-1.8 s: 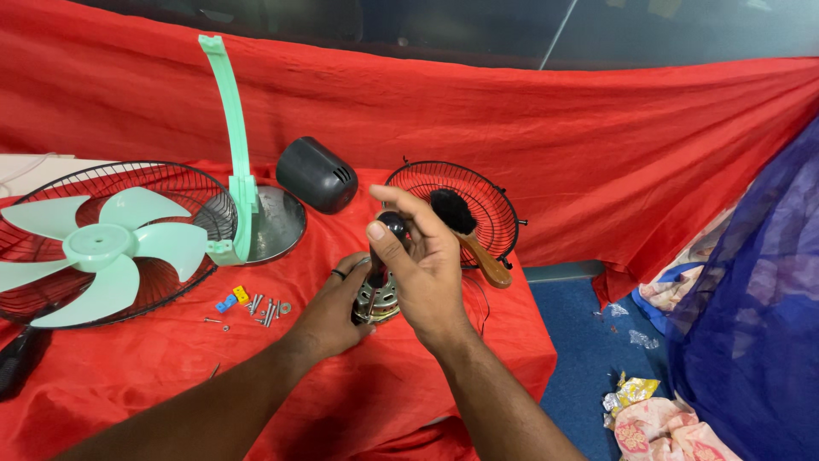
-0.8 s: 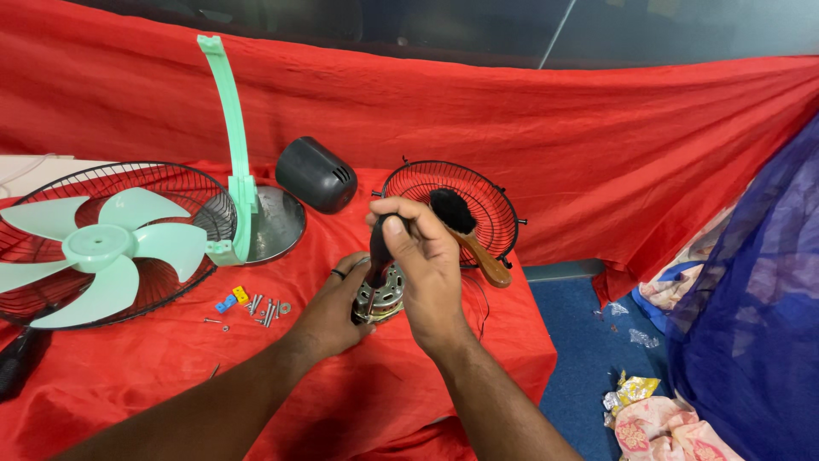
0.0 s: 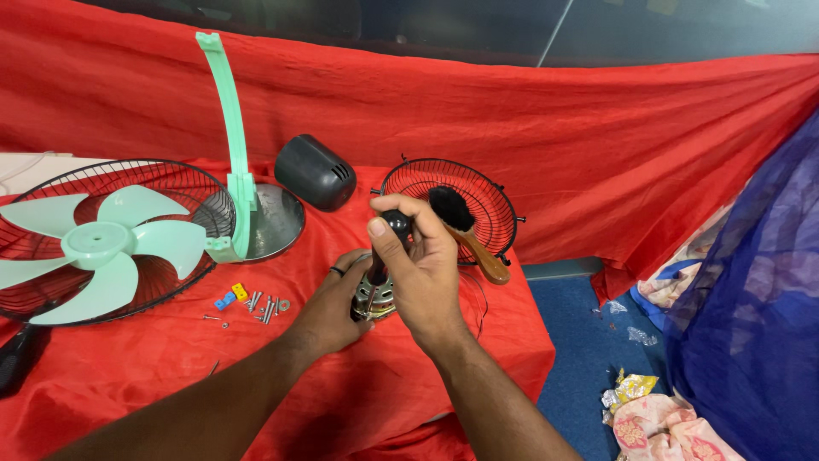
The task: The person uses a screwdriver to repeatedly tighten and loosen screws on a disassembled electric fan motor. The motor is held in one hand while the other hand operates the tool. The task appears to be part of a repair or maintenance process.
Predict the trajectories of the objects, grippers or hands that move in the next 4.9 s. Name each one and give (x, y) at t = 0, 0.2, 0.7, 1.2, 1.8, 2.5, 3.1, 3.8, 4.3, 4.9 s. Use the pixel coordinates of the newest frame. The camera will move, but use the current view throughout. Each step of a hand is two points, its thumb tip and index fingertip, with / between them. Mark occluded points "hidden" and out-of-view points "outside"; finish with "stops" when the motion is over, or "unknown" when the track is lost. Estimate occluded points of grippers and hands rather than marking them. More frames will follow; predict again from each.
black-handled screwdriver: (383, 256) (383, 256) (382, 258) (380, 256) (374, 255) (380, 259) (395, 257) (408, 244) (424, 241) (450, 245)
long metal screw: hidden hidden hidden hidden hidden hidden hidden hidden (328, 311) (319, 325)
left hand: (372, 324)/(375, 256) (372, 325)/(375, 255) (371, 323)/(372, 254) (371, 321)/(374, 254) (375, 321)/(377, 258) (372, 323)/(377, 261) (364, 332)/(370, 248) (372, 314)/(348, 293) (336, 309)/(338, 300) (329, 315)/(327, 282)
right hand: (374, 223)/(374, 204) (380, 222)/(381, 196) (369, 230)/(376, 206) (392, 223)/(379, 204) (384, 225)/(370, 204) (363, 239)/(365, 218) (380, 241)/(386, 208) (407, 210)/(409, 197) (427, 207)/(427, 196) (452, 210)/(454, 202)

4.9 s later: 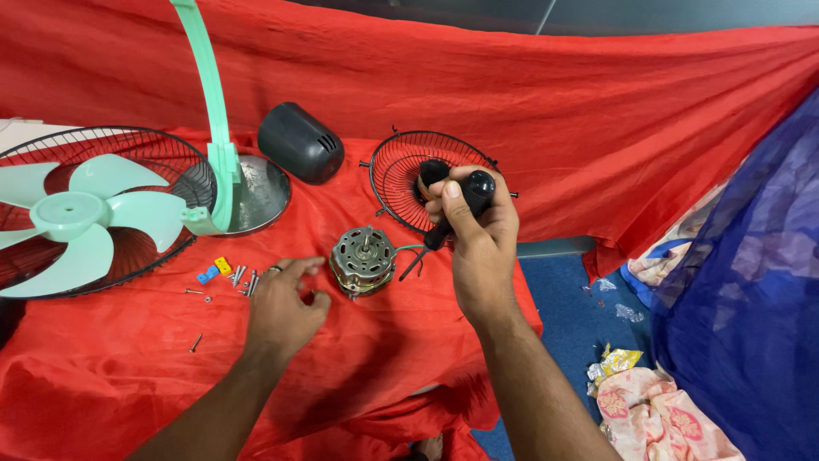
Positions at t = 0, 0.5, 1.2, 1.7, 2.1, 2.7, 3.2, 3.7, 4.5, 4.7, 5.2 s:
black-handled screwdriver: (448, 222) (443, 234) (440, 236) (446, 228) (447, 225) (403, 229) (391, 236) (385, 235) (370, 229) (377, 228) (379, 226)
metal fan motor: (363, 261) (367, 262) (381, 274) (385, 267) (386, 268) (385, 273) (384, 276) stops
long metal screw: (311, 302) (302, 316) stops
left hand: (321, 293)/(319, 259) (370, 261)/(363, 247) (378, 287)/(374, 252) (389, 269)/(382, 264) (388, 263)/(383, 273) (378, 256)/(369, 275) (375, 260)/(372, 275) (388, 267)/(372, 283) (391, 271)/(378, 285) stops
right hand: (451, 184)/(453, 176) (443, 196)/(445, 190) (438, 196)/(437, 190) (444, 187)/(445, 177) (443, 182)/(443, 172) (404, 189)/(403, 181) (380, 209)/(387, 197) (391, 189)/(376, 206) (367, 192)/(359, 192) (378, 188)/(364, 189) (386, 175)/(368, 194)

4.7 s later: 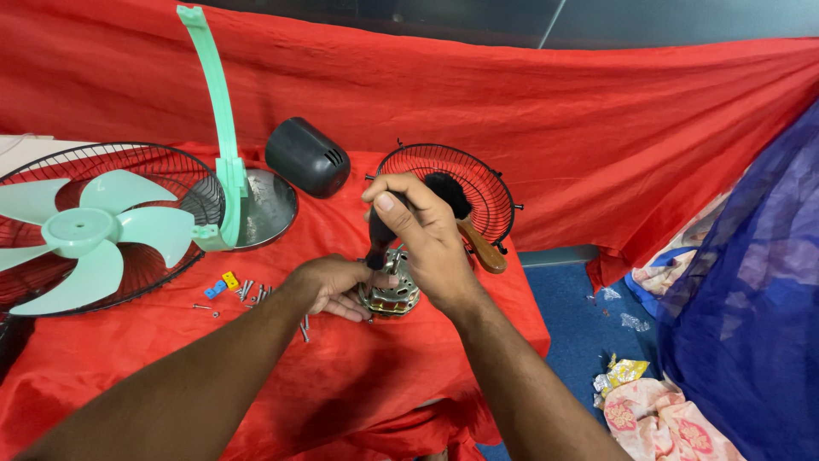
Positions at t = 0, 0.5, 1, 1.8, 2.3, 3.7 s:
right hand: (380, 198)/(366, 199) (388, 185)/(371, 204) (387, 196)/(382, 223) (397, 183)/(356, 193) (362, 211)/(366, 199) (391, 204)/(377, 202)

